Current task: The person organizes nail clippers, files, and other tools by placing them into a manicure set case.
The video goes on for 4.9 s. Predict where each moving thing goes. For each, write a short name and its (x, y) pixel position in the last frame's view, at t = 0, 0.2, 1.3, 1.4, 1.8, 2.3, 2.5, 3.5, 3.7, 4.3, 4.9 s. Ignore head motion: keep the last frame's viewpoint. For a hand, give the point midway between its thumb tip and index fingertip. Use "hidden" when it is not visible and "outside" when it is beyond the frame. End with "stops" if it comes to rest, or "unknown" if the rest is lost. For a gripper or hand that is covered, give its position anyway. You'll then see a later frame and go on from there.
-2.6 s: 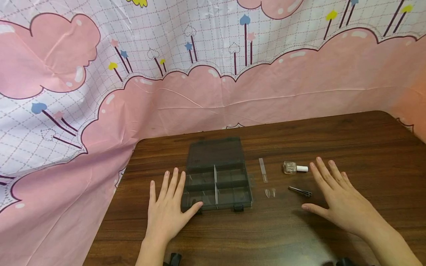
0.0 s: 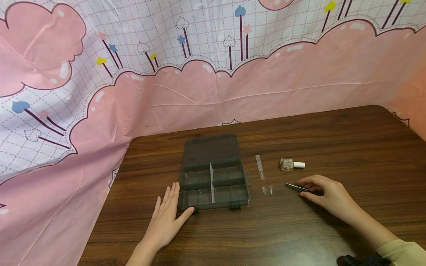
metal nail clipper: (298, 188) (297, 187) (294, 179) (292, 176) (279, 165) (249, 169) (240, 173) (226, 193) stops
right hand: (301, 189) (300, 189) (296, 180) (296, 176) (283, 166) (253, 169) (243, 174) (228, 192) (229, 194) (229, 195) (251, 173)

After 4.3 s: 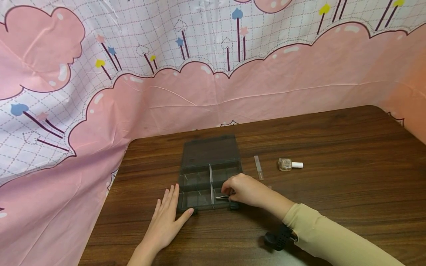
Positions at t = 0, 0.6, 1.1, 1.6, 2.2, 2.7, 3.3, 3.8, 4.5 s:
nail polish bottle with white cap: (290, 165) (290, 165) (290, 165) (291, 164) (291, 164) (291, 163) (280, 157) (260, 155) (232, 164)
right hand: (229, 195) (250, 173) (283, 163) (287, 164) (286, 164) (286, 162) (274, 157) (255, 156) (230, 164)

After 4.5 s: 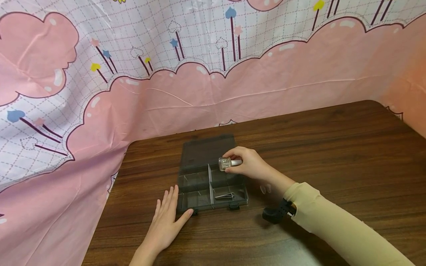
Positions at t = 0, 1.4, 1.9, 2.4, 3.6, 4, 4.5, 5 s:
nail polish bottle with white cap: (229, 163) (222, 174) stops
right hand: (227, 164) (222, 173) (222, 174) (223, 175) (263, 176) (270, 182) (270, 187) (271, 190)

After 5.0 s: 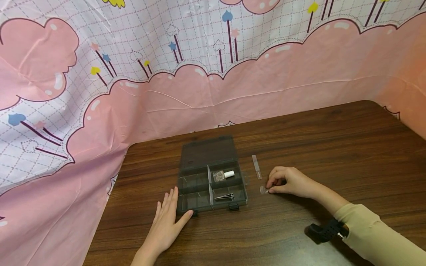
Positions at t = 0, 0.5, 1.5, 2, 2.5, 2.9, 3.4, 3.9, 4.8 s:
clear false nail tip: (262, 190) (262, 190) (261, 188) (258, 177) (248, 174) (232, 173) (209, 176) (190, 185) (188, 203)
right hand: (269, 190) (264, 187) (263, 188) (261, 177) (252, 173) (236, 172) (214, 176) (196, 185) (191, 199)

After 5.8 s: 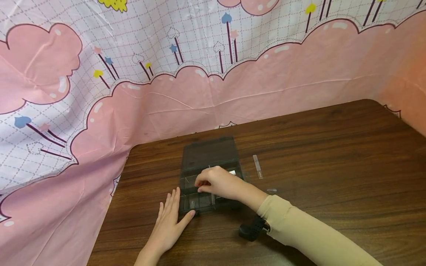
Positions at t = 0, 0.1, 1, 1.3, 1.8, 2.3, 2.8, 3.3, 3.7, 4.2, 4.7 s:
clear false nail tip: (272, 190) (272, 190) (272, 190) (271, 188) (270, 187) (269, 189) (266, 184) (256, 178) (235, 177) (202, 188) (197, 199)
right hand: (200, 188) (209, 180) (272, 189) (272, 190) (273, 187) (272, 187) (268, 182) (258, 176) (237, 176) (207, 188) (201, 200)

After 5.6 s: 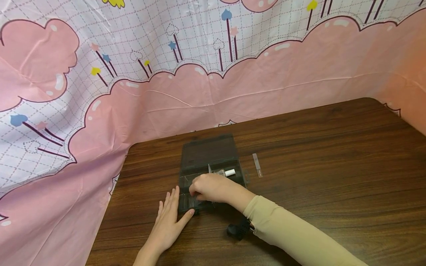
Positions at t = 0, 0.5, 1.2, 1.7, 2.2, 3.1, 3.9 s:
translucent nail file: (258, 165) (257, 165) (257, 164) (256, 163) (255, 163) (253, 156) (202, 169)
right hand: (199, 196) (232, 155) (259, 167) (262, 170) (264, 169) (263, 162) (214, 167)

